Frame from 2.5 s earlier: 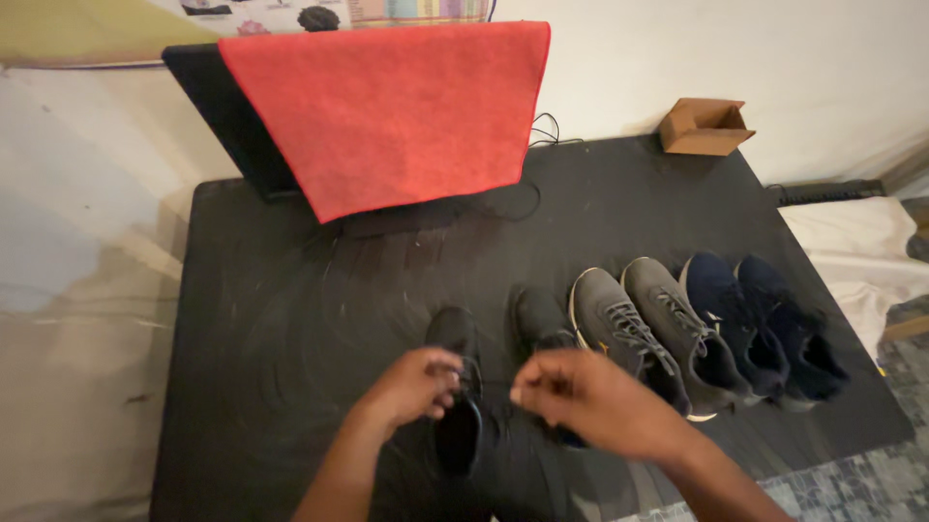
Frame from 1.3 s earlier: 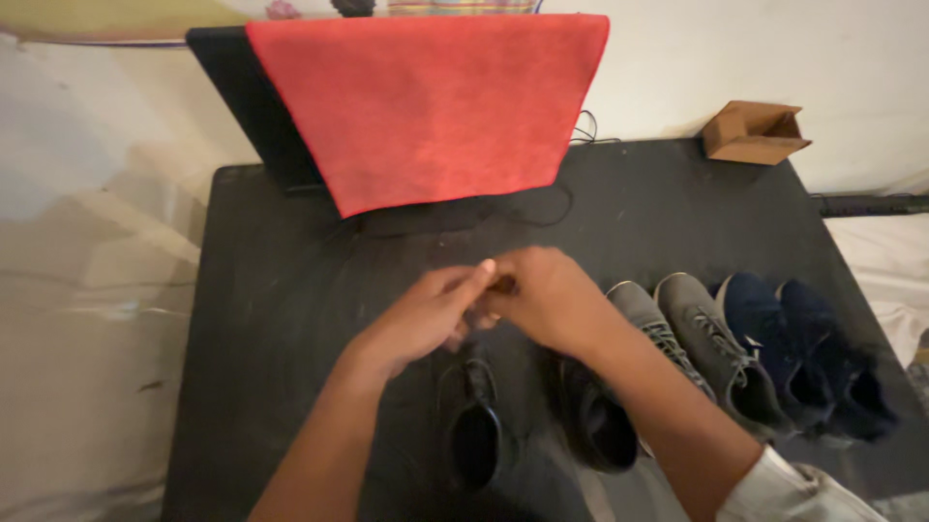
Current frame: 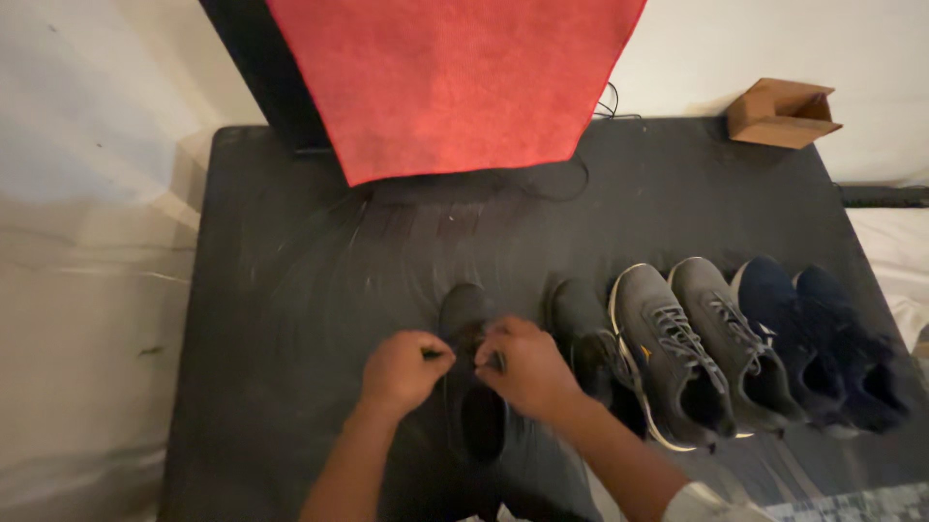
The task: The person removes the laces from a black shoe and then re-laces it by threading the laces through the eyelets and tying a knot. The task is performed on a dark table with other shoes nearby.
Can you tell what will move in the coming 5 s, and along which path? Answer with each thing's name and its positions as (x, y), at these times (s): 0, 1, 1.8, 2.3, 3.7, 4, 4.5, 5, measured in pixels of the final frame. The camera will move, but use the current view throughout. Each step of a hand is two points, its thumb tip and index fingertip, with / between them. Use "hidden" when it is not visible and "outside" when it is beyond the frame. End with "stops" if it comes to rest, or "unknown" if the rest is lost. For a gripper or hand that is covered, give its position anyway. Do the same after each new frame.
black shoelace: (464, 357) (471, 357) (461, 367) (491, 342) (476, 351) (497, 337) (508, 339) (537, 314)
left hand: (452, 360)/(446, 353) (469, 368)/(459, 364) (457, 380)/(452, 368) (454, 369)/(423, 348) (487, 325)/(495, 355) (496, 358)/(503, 383) (575, 469)/(546, 458) (530, 346)/(539, 353)
right hand: (483, 372)/(484, 359) (486, 375)/(486, 346) (472, 380)/(472, 374) (527, 315)/(523, 323) (492, 411)/(501, 385) (519, 328)/(515, 337) (553, 275)/(525, 289) (568, 258)/(546, 262)

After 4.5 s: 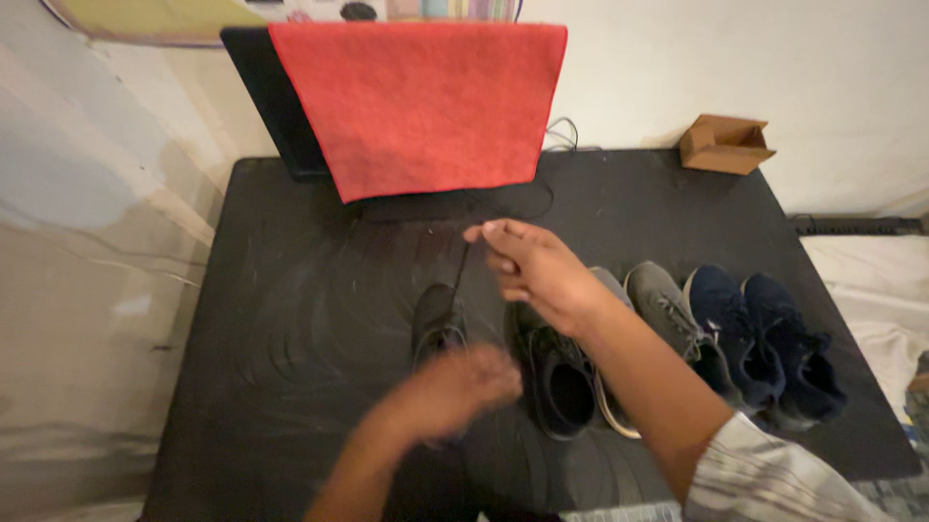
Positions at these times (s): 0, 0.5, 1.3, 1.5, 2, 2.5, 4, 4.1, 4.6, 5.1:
black shoelace: (459, 278) (489, 270) (466, 300) (470, 307) (464, 324) (458, 319) (449, 326) (452, 334) (444, 313) (366, 259)
left hand: (516, 394)/(497, 393) (482, 293)/(490, 301) (472, 308)/(463, 307) (466, 303)/(459, 303) (448, 340)/(445, 328) (449, 345)/(443, 331) (447, 340)/(444, 331) (448, 340)/(444, 330) (423, 305)/(417, 311) (284, 152)/(284, 153)
right hand: (492, 225)/(473, 240) (516, 226)/(499, 230) (467, 293)/(461, 295) (476, 296)/(472, 298) (470, 323)/(474, 320) (466, 319)/(471, 316) (460, 328)/(461, 313) (457, 340)/(462, 317) (474, 368)/(486, 343) (471, 371)/(484, 349)

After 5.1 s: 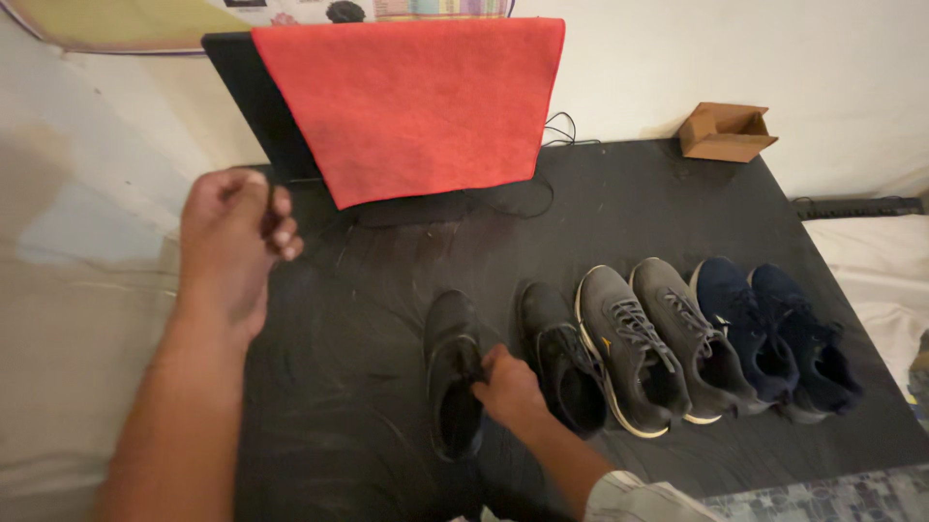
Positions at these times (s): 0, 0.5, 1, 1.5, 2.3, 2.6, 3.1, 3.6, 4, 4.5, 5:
black shoelace: (363, 290) (413, 299) (418, 318) (444, 352) (451, 291) (410, 282) (410, 282) (445, 321) (385, 270) (358, 263) (415, 273)
left hand: (270, 186)/(269, 186) (404, 194)/(412, 201) (382, 227)/(392, 226) (494, 282)/(503, 265) (457, 244)/(460, 285) (426, 227)/(432, 241) (437, 220)/(452, 225) (432, 298)/(431, 293) (345, 171)/(350, 175) (303, 155)/(308, 159) (401, 173)/(414, 179)
right hand: (479, 388)/(491, 364) (422, 351)/(420, 331) (448, 373)/(470, 374) (434, 422)/(442, 424) (464, 267)/(464, 285) (478, 271)/(464, 268) (454, 372)/(454, 341) (493, 335)/(490, 328) (476, 336)/(477, 324) (478, 359)/(479, 344) (431, 343)/(433, 332)

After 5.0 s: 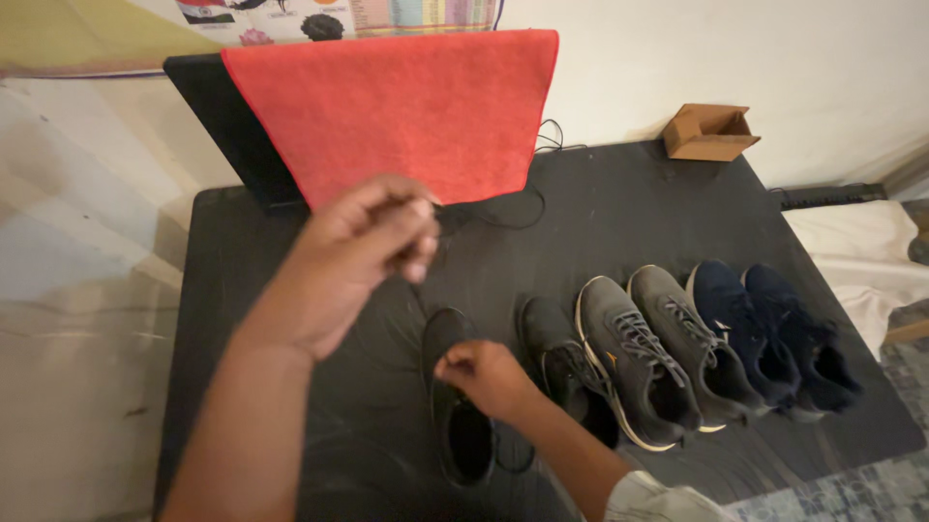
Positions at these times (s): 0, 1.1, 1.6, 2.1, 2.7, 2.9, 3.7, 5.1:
black leather shoe: (460, 397) (467, 405) (467, 403) (479, 418) (479, 418) (479, 418) (479, 418) (477, 388)
black shoelace: (425, 312) (470, 395) (503, 427) (468, 415) (482, 326) (472, 323) (475, 312) (475, 374)
left hand: (415, 216)/(427, 221) (456, 419)/(439, 408) (448, 414)/(438, 407) (460, 380)/(467, 378) (453, 330)/(455, 333) (428, 332)/(428, 335) (470, 317)/(469, 315) (461, 384)/(456, 383)
right hand: (441, 378)/(442, 365) (503, 444)/(518, 425) (521, 456)/(526, 458) (482, 449)/(478, 452) (510, 331)/(510, 329) (521, 334)/(520, 332) (481, 317)/(484, 315) (484, 408)/(484, 391)

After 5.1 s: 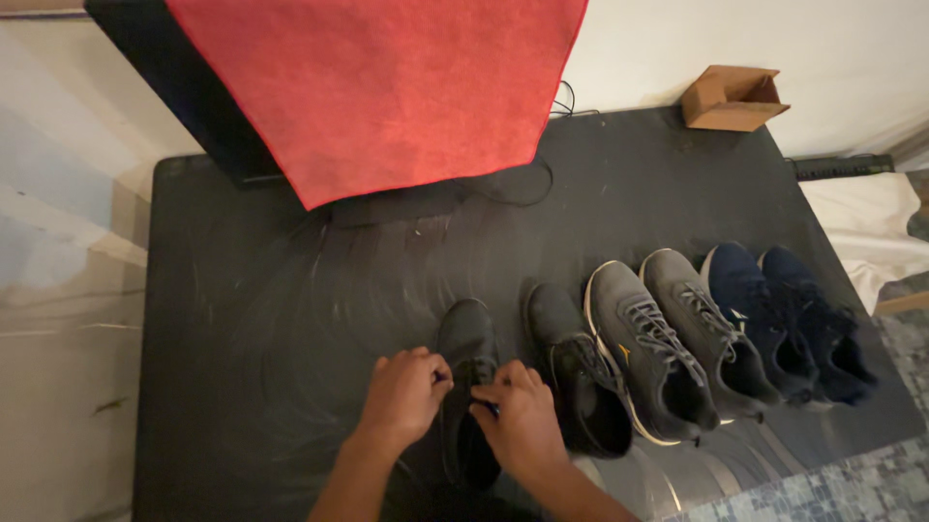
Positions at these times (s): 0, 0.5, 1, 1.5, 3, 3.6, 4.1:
black leather shoe: (469, 391) (470, 391) (470, 392) (469, 396) (475, 419) stops
black shoelace: (467, 377) (469, 378) (469, 380) (469, 385) (463, 436) (532, 370) (520, 335)
left hand: (450, 385)/(445, 383) (453, 384)/(449, 383) (460, 386)/(457, 384) (469, 400)/(452, 377) (449, 505)/(453, 513) (535, 399)/(541, 398) (507, 339)/(509, 355)
right hand: (475, 412)/(476, 394) (477, 412)/(475, 393) (478, 406)/(475, 388) (486, 395)/(485, 385) (460, 426)/(461, 429) (541, 320)/(521, 325) (562, 284)/(547, 289)

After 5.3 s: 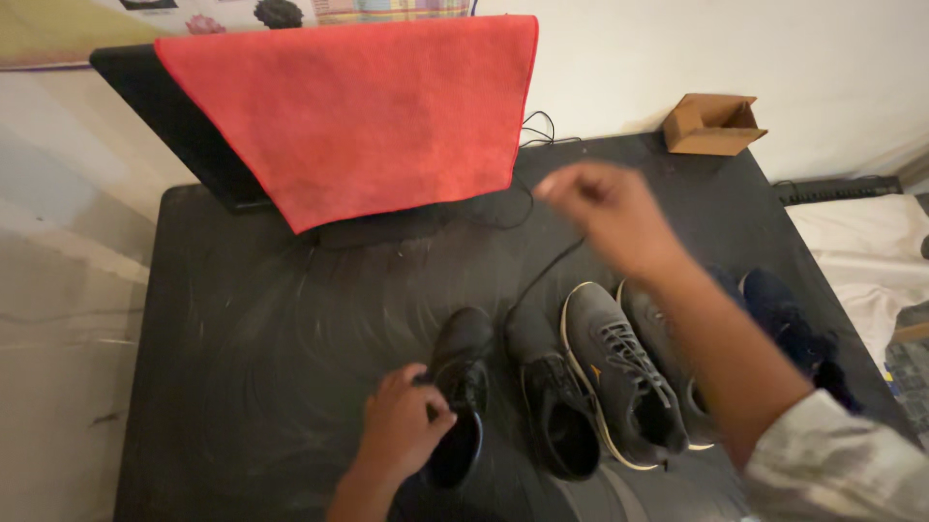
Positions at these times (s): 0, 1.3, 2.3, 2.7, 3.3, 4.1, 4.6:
black leather shoe: (457, 396) (457, 419) (460, 408) (459, 412) stops
black shoelace: (523, 294) (473, 393) (470, 396) (425, 356) (453, 326) (459, 344) (468, 318)
left hand: (455, 419)/(445, 408) (449, 414)/(453, 404) (463, 404)/(462, 396) (386, 319)/(395, 319) (459, 278)/(468, 278) (438, 336)/(451, 333) (457, 393)/(448, 377)
right hand: (551, 196)/(543, 201) (489, 397)/(485, 393) (479, 411)/(482, 393) (475, 429)/(495, 409) (473, 375)/(457, 311) (473, 338)/(477, 333) (435, 224)/(435, 232)

